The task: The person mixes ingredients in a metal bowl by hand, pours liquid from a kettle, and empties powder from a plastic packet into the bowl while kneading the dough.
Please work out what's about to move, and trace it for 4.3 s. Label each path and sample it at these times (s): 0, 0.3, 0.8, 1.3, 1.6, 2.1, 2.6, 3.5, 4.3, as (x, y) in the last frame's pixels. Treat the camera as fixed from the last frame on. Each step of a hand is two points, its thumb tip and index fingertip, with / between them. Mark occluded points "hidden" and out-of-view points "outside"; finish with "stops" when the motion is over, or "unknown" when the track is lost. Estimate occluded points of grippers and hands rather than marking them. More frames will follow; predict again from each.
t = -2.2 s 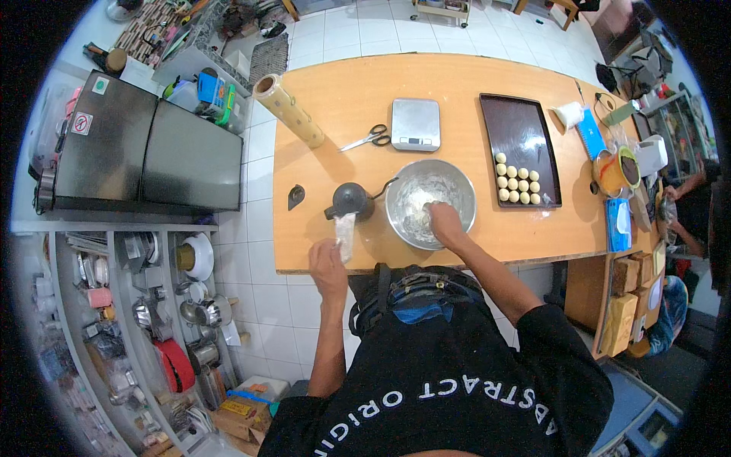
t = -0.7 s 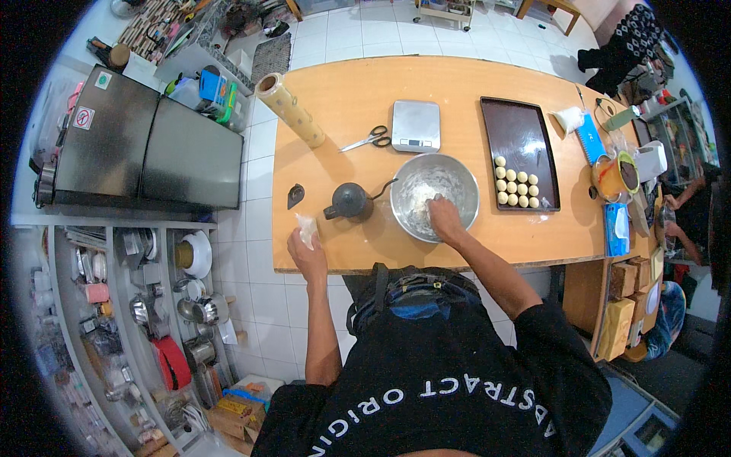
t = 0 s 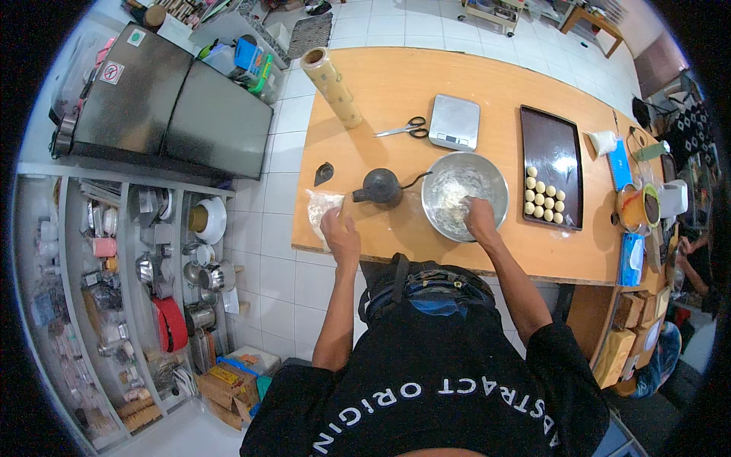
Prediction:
dark gooseneck kettle: (382, 186) (378, 188) (379, 191) (380, 205) (378, 208) (393, 204) stops
left hand: (347, 218)/(337, 209) (353, 203)/(346, 189) (366, 189)/(362, 188) (365, 204)/(360, 201) (360, 203)/(359, 202) (376, 198)/(367, 195) stops

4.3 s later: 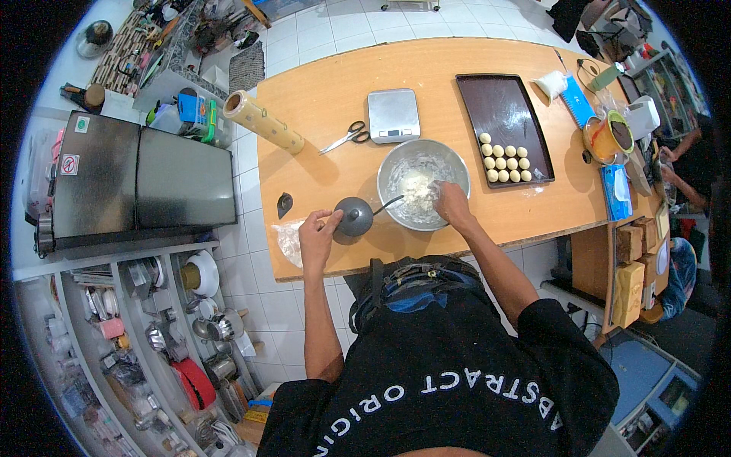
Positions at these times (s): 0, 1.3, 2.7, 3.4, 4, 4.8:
dark gooseneck kettle: (353, 217) (358, 233) (360, 237) (360, 229) (362, 225) (356, 227)
left hand: (339, 213)/(331, 214) (335, 226)/(340, 230) (347, 238)/(345, 258) (351, 231)/(337, 256) (355, 227)/(337, 252) (345, 230)/(336, 254)

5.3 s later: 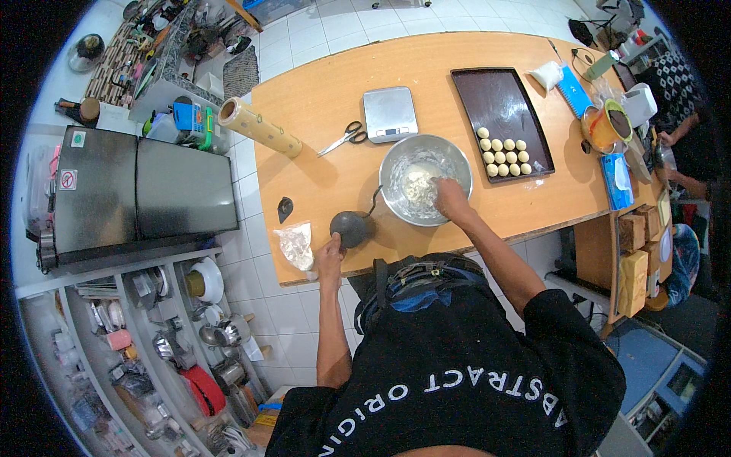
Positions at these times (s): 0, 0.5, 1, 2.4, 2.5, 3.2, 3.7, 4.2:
floury white dough: (421, 187) (417, 189) (419, 189) (417, 198) stops
left hand: (335, 235)/(345, 247) (330, 235)/(341, 241) (374, 236)/(357, 231) (398, 216)/(386, 208) stops
right hand: (440, 196)/(434, 184) (430, 191)/(427, 181) (436, 188)/(429, 180) (436, 195)/(434, 193) (436, 207)/(438, 207) (430, 212)/(429, 210) (416, 210)/(418, 208) (420, 207)/(418, 205)

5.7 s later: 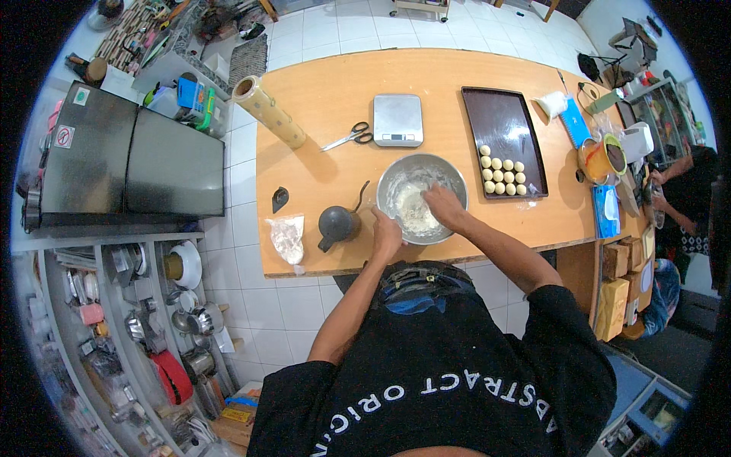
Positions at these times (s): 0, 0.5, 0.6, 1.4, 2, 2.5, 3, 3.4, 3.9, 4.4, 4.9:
right hand: (430, 201)/(430, 198) (430, 215)/(428, 214) (431, 211)/(429, 211) (426, 216)/(426, 215) (424, 208)/(424, 207) (423, 217)/(423, 217) (417, 211)/(417, 212) (429, 208)/(427, 207) (423, 214)/(424, 213) (409, 217)/(410, 217) (407, 204)/(405, 203)

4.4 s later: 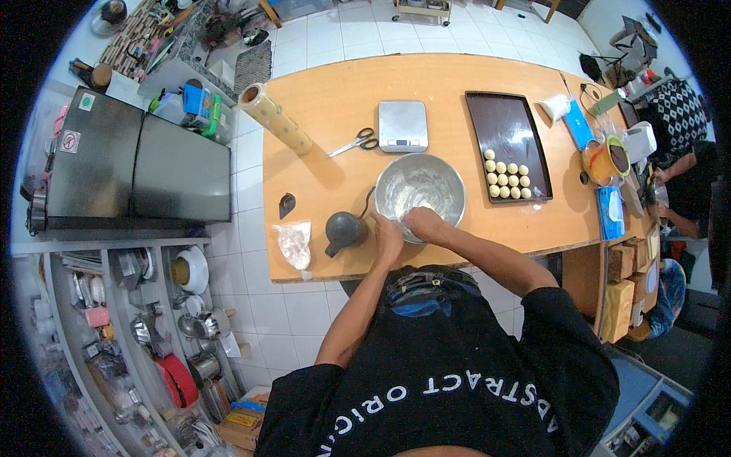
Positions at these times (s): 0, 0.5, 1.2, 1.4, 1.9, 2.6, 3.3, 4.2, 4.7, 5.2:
right hand: (416, 222)/(416, 222) (413, 209)/(412, 208) (426, 216)/(425, 216) (434, 206)/(433, 205) (431, 220)/(430, 216) (424, 225)/(416, 221) (430, 210)/(424, 208) (417, 219)/(417, 218) (427, 216)/(427, 217) (428, 203)/(428, 205)

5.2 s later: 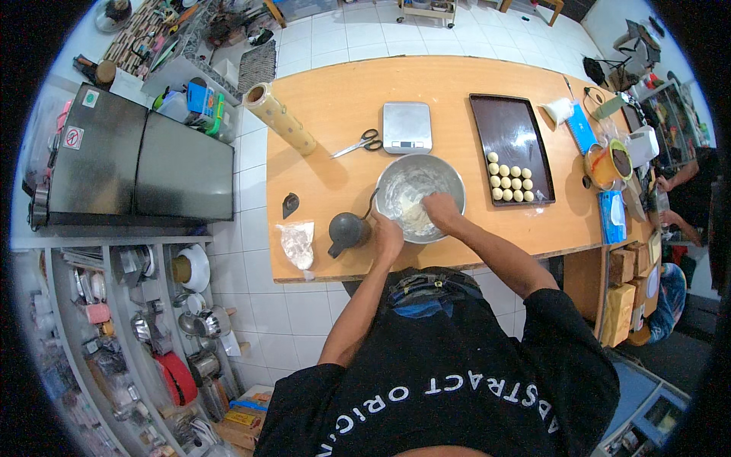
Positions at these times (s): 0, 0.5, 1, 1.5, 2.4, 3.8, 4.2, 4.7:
left hand: (393, 222)/(377, 209) (391, 221)/(375, 209) (389, 220)/(371, 206) (391, 223)/(376, 211) (390, 221)/(376, 209) (392, 223)/(373, 209) (359, 271)/(361, 274) (319, 249)/(294, 241)
right hand: (429, 205)/(430, 207) (435, 210)/(435, 209) (433, 214)/(433, 214) (427, 221)/(422, 219) (423, 215)/(422, 213) (423, 208)/(421, 208) stops

